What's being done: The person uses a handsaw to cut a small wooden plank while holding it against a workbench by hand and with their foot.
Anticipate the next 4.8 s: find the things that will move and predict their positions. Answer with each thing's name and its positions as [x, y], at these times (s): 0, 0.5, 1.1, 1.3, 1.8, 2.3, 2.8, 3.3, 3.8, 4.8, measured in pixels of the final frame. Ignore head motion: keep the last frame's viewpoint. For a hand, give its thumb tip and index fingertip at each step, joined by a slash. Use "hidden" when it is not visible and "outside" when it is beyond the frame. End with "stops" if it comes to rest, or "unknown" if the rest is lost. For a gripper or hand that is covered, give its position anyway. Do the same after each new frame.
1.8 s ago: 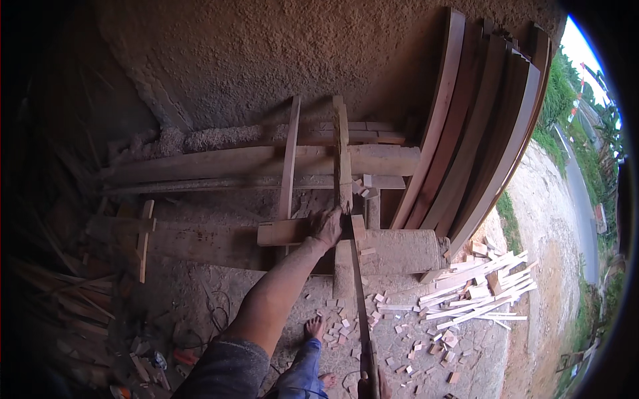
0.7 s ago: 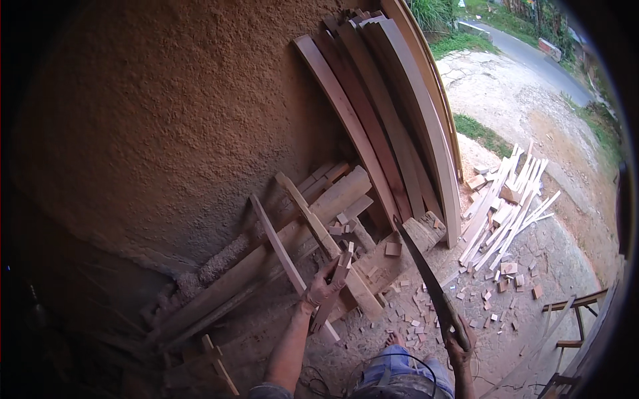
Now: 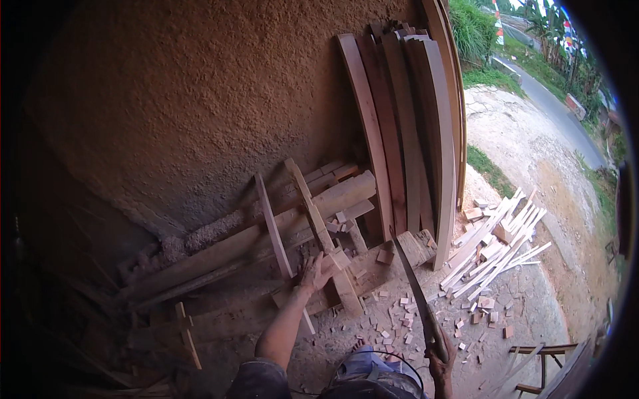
handsaw: [421, 302] [378, 293] [369, 298] [363, 294] [348, 278] [355, 282] [354, 285] [337, 253] [389, 254] [391, 224]
small wooden plank: [312, 278] [313, 283] [309, 284] [307, 284] [308, 287] [305, 289] [304, 290] [304, 286] [320, 292] [322, 301]
left hand: [334, 268]/[321, 253] [322, 257]/[320, 262] [326, 263]/[320, 265] [326, 261]/[321, 262] [329, 262]/[324, 261] [327, 263]/[320, 265] [327, 267]/[317, 268] [317, 262]/[311, 264] [338, 287]/[328, 267] [346, 293]/[327, 270]
right hand: [429, 345]/[438, 330] [398, 337]/[407, 317] [396, 338]/[401, 316] [390, 333]/[395, 311] [369, 318]/[373, 298] [378, 316]/[378, 294] [380, 321]/[379, 300] [353, 283]/[356, 264] [420, 294]/[419, 273] [367, 276]/[367, 276]

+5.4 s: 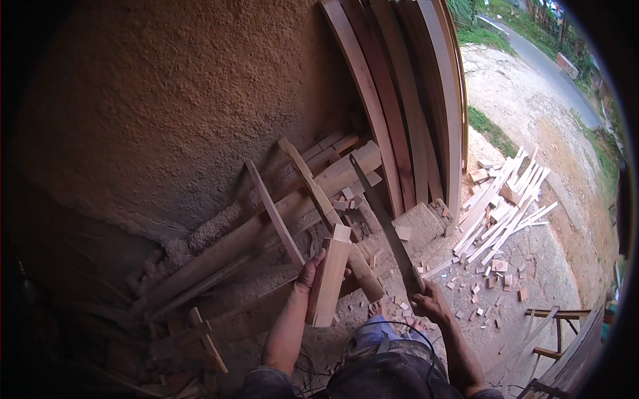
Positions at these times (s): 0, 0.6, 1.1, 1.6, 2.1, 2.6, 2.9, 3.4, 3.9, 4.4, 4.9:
handsaw: [394, 242] [415, 262] [410, 231] [406, 251] [386, 274] [388, 294] [391, 298] [394, 303] [401, 311] stops
left hand: [323, 248]/[345, 252] [352, 267]/[342, 239] [406, 265]/[400, 249] [346, 254]/[344, 236] [358, 256]/[352, 247] [355, 246]/[353, 246] stops
right hand: [411, 295]/[414, 295] [428, 316]/[431, 309] [420, 309]/[423, 293] [415, 332]/[436, 294] [408, 324]/[421, 301] [407, 340]/[417, 319] [409, 341]/[418, 320] [414, 348]/[425, 327] [420, 363]/[433, 342] [427, 366]/[434, 348] [419, 361]/[430, 338]

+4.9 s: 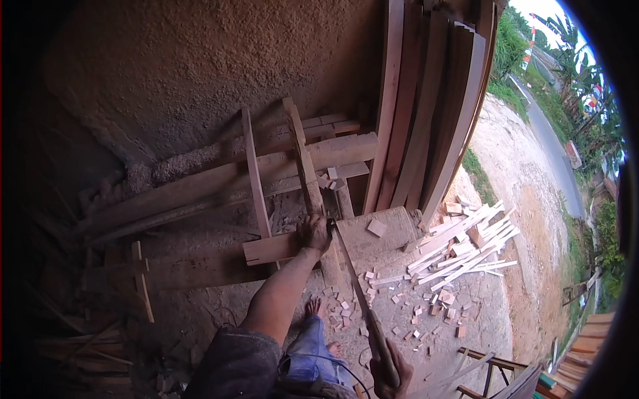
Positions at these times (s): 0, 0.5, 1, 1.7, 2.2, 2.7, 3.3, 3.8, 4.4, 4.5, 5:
handsaw: [362, 299] [363, 292] [358, 276] [353, 256] [350, 250] [351, 254] [347, 238] [353, 248] [359, 270] [364, 283] [423, 309]
small wooden plank: [290, 245] [289, 246] [290, 251] [290, 252] [289, 250] [288, 248] [281, 245] [282, 243] [285, 241] [275, 240] [291, 236]
left hand: [330, 226]/[327, 222] [331, 226]/[326, 222] [331, 227]/[325, 223] [334, 230]/[326, 226] [333, 230]/[326, 223] [331, 235]/[325, 222] [323, 226]/[318, 219] [329, 223]/[320, 220] [325, 219]/[319, 221] [317, 212]/[314, 214] [300, 238]/[291, 226]
right hand: [372, 361]/[388, 340] [374, 356]/[390, 333] [372, 348]/[388, 320] [363, 305]/[373, 283] [359, 300]/[369, 278] [361, 306]/[371, 284] [350, 289]/[360, 265] [355, 303]/[367, 278] [361, 324]/[377, 303] [366, 342]/[380, 321] [412, 363]/[430, 349]

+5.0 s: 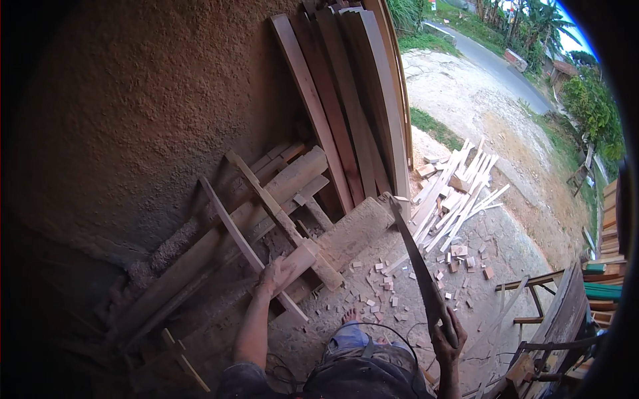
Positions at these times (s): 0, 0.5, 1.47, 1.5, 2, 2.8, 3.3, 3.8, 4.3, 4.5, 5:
handsaw: [423, 277] [401, 264] [365, 261] [361, 261] [345, 265] [347, 273] [344, 271] [344, 272] [335, 264] [331, 258] [329, 258]
small wooden plank: [290, 267] [274, 260] [297, 261] [295, 262] [293, 262] [288, 261] stops
left hand: [296, 266]/[285, 260] [258, 266]/[264, 263] [318, 256]/[302, 236] [317, 257]/[301, 237] [304, 238]/[302, 239] [302, 232]/[299, 239] [301, 232]/[299, 238] [299, 233]/[298, 238] [296, 237]/[297, 241] stops
right hand: [436, 328]/[448, 308] [422, 306]/[430, 284] [398, 303]/[403, 283] [395, 305]/[399, 280] [379, 312]/[390, 286] [381, 311]/[386, 289] [379, 310]/[384, 290] [379, 310]/[383, 289] [368, 299]/[370, 279] stops

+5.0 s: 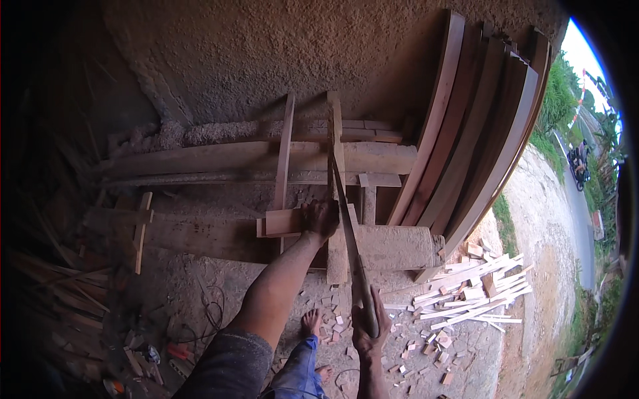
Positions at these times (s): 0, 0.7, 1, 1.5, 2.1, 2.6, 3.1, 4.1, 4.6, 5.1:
handsaw: [352, 247] [357, 300] [352, 241] [350, 239] [352, 282] [351, 290] [351, 292] [358, 299] [359, 280] [351, 281]
left hand: [335, 208]/[333, 207] [332, 209]/[329, 206] [337, 205]/[335, 206] [338, 211]/[335, 211] [333, 210]/[331, 205] [328, 207]/[330, 206] [330, 206]/[328, 202] [332, 203]/[335, 201] [329, 202]/[324, 205] [321, 204]/[321, 208]
right hand: [356, 313]/[376, 295] [360, 365]/[376, 351] [356, 294]/[373, 277] [354, 298]/[370, 281] [352, 343]/[368, 328] [348, 348]/[366, 333] [349, 359]/[363, 347] [353, 357]/[370, 343] [357, 347]/[377, 331] [350, 344]/[369, 328]

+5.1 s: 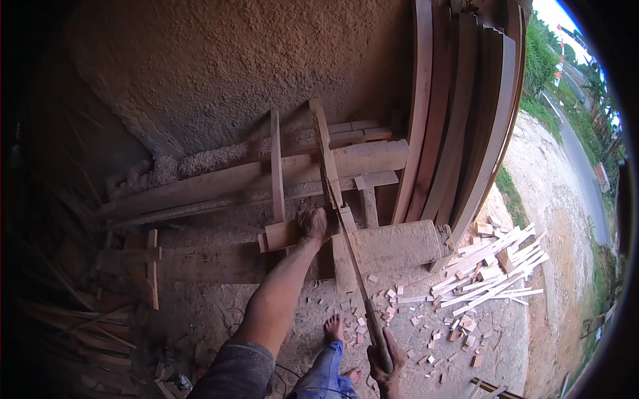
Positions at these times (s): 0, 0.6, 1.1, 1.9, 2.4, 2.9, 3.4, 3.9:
handsaw: [361, 287] [363, 297] [363, 294] [409, 308] [405, 315] [387, 290] [366, 291] [363, 289]
small wooden plank: [305, 230] [302, 230] [304, 229] [307, 233] [308, 244] stops
left hand: [323, 214]/[323, 218] [332, 214]/[326, 209] [335, 210]/[327, 206] [336, 234]/[330, 212] [333, 256]/[325, 227] [341, 247]/[332, 226] [333, 224]/[329, 226] [339, 223]/[336, 225]
right hand: [369, 348]/[386, 330] [372, 363]/[386, 342] [372, 369]/[385, 351] [404, 353]/[424, 334] [406, 356]/[419, 338] [398, 358]/[416, 336] [378, 354]/[394, 334] [377, 350]/[394, 332]

